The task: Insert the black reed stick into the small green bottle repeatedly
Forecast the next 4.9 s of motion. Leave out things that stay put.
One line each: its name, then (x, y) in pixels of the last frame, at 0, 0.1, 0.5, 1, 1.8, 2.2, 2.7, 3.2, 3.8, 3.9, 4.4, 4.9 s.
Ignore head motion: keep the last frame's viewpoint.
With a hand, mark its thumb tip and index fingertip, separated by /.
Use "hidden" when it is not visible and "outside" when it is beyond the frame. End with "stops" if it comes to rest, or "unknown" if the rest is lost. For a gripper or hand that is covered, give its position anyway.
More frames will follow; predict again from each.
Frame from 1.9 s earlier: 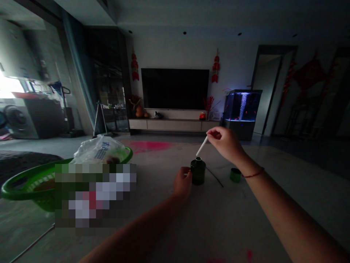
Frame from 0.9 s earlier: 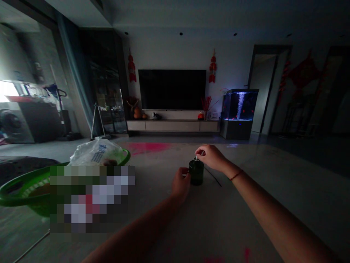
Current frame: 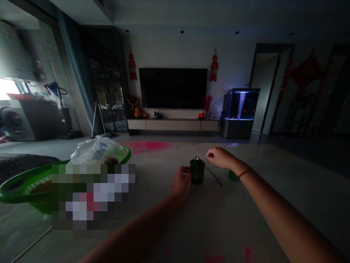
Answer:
thin black reed stick: (213, 175) (213, 175) (213, 175) (215, 178) (209, 135) (200, 138) (211, 142) (210, 138) (205, 133) (204, 132) (210, 132) (204, 141)
left hand: (189, 172)/(190, 169) (189, 172)/(190, 169) (189, 173)/(190, 169) (189, 173)/(190, 169) (189, 170)/(190, 169) (196, 170)/(195, 168) (194, 170)/(194, 171) stops
right hand: (208, 159)/(207, 161) (212, 170)/(213, 172) (219, 179)/(219, 180) (216, 179)/(216, 179) (205, 152)/(203, 153) (199, 157)/(198, 157) (206, 147)/(206, 147) (213, 135)/(210, 134) (204, 136)/(200, 136) (202, 137)/(198, 137) (213, 124)/(212, 125) (202, 142)/(201, 143)

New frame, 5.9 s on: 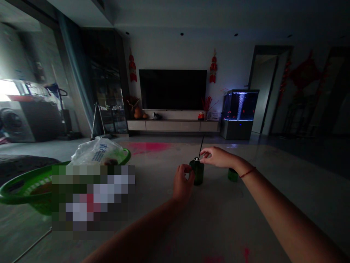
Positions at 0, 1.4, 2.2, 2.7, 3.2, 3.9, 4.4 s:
small green glass bottle: (197, 172) (197, 171) (197, 169) (197, 167) (195, 164) (192, 159) (194, 158)
short white stick: (196, 159) (196, 159) (197, 159) (198, 157) (196, 153) (193, 149) (195, 148)
thin black reed stick: (201, 148) (202, 151) (203, 150) (204, 148) (204, 144) (199, 142) (200, 141)
left hand: (191, 172)/(191, 170) (189, 177)/(189, 171) (190, 177)/(190, 170) (191, 177)/(189, 170) (191, 178)/(190, 171) (191, 180)/(192, 173) (199, 189)/(203, 187)
right hand: (200, 162)/(199, 157) (197, 185)/(194, 171) (197, 184)/(195, 170) (197, 180)/(196, 169) (195, 175)/(197, 165) (192, 168)/(194, 161) (194, 166)/(195, 160)

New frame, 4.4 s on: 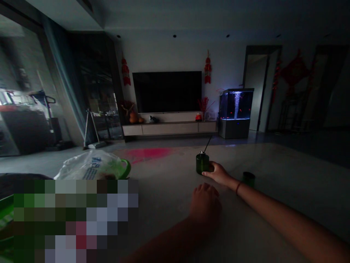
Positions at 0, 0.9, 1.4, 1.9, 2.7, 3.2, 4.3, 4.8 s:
left hand: (216, 202)/(220, 199) (226, 211)/(225, 214) (226, 212)/(225, 213) (227, 213)/(227, 212) (226, 211)/(229, 210) stops
right hand: (203, 173)/(204, 166) (203, 172)/(204, 163) (200, 175)/(204, 165) (203, 175)/(205, 166) (201, 172)/(204, 166) (202, 172)/(204, 165) (203, 170)/(208, 158) (203, 172)/(207, 162)

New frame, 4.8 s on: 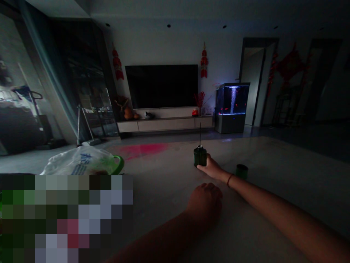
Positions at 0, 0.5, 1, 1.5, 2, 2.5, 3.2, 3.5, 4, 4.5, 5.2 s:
thin black reed stick: (200, 134) (199, 134) (196, 136) (194, 136) (193, 136) stops
left hand: (218, 200)/(222, 201) (216, 200)/(223, 200) (218, 200)/(222, 200) (218, 200)/(222, 200) (218, 200)/(222, 200) (218, 201)/(222, 200) (218, 201)/(222, 200) (218, 201)/(222, 201) (218, 200)/(222, 200) (192, 181)/(194, 162) (184, 176)/(189, 168)
right hand: (198, 166)/(202, 156) (198, 166)/(203, 155) (198, 168)/(201, 157) (198, 167)/(201, 157) (198, 167)/(200, 159) (198, 167)/(201, 159) (199, 166)/(199, 158) (199, 165)/(201, 158) (199, 165)/(202, 157) (212, 171)/(213, 152) (214, 170)/(203, 160)

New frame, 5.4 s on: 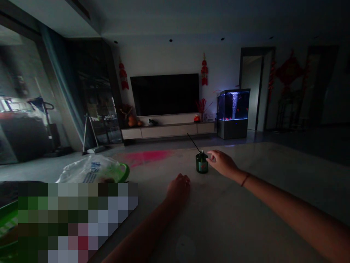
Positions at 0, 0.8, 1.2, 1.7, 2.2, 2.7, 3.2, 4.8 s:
small green glass bottle: (202, 164) (202, 164) (202, 164) (202, 164) (202, 164) (202, 164) (202, 164) (201, 178)
short white stick: (202, 151) (201, 145) (215, 170) (222, 181) stops
thin black reed stick: (194, 142) (194, 142) (194, 142) (194, 142) (210, 141) (238, 190) stops
green bottle cap: (244, 178) (244, 178) (244, 178) (244, 178) (244, 178) (244, 178) (225, 159) (201, 162)
left hand: (187, 183)/(189, 183) (186, 184)/(189, 183) (186, 183)/(189, 183) (187, 183)/(189, 183) (186, 183)/(189, 183) (186, 183)/(189, 183) (186, 184)/(189, 184) (205, 193)/(197, 179)
right hand: (207, 160)/(207, 155) (201, 137)/(202, 139) (210, 157)/(213, 158) (199, 153)/(196, 148) (217, 134)/(212, 130) (229, 165)/(236, 166) (229, 163)/(226, 159) (211, 156)/(202, 154)

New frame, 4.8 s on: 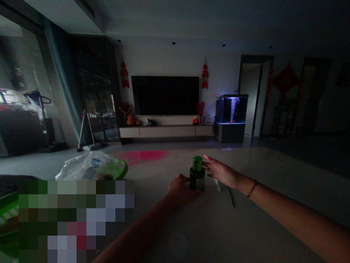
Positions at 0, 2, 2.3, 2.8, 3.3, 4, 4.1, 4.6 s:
short white stick: (218, 185) (218, 185) (217, 182) (206, 176) (209, 182) stops
thin black reed stick: (231, 195) (231, 195) (224, 185) (210, 181) stops
left hand: (200, 192)/(193, 180) (200, 192)/(192, 183) (197, 188)/(191, 180) (199, 184)/(192, 179) (187, 179)/(187, 184) (199, 169)/(190, 187) (198, 173)/(188, 189) (192, 190)/(185, 203)
right hand: (208, 158)/(199, 155) (224, 179)/(221, 175) (221, 186)/(217, 182) (209, 182)/(207, 183) (222, 173)/(220, 178) (217, 155)/(218, 172) (216, 156)/(219, 169) (201, 163)/(204, 161)

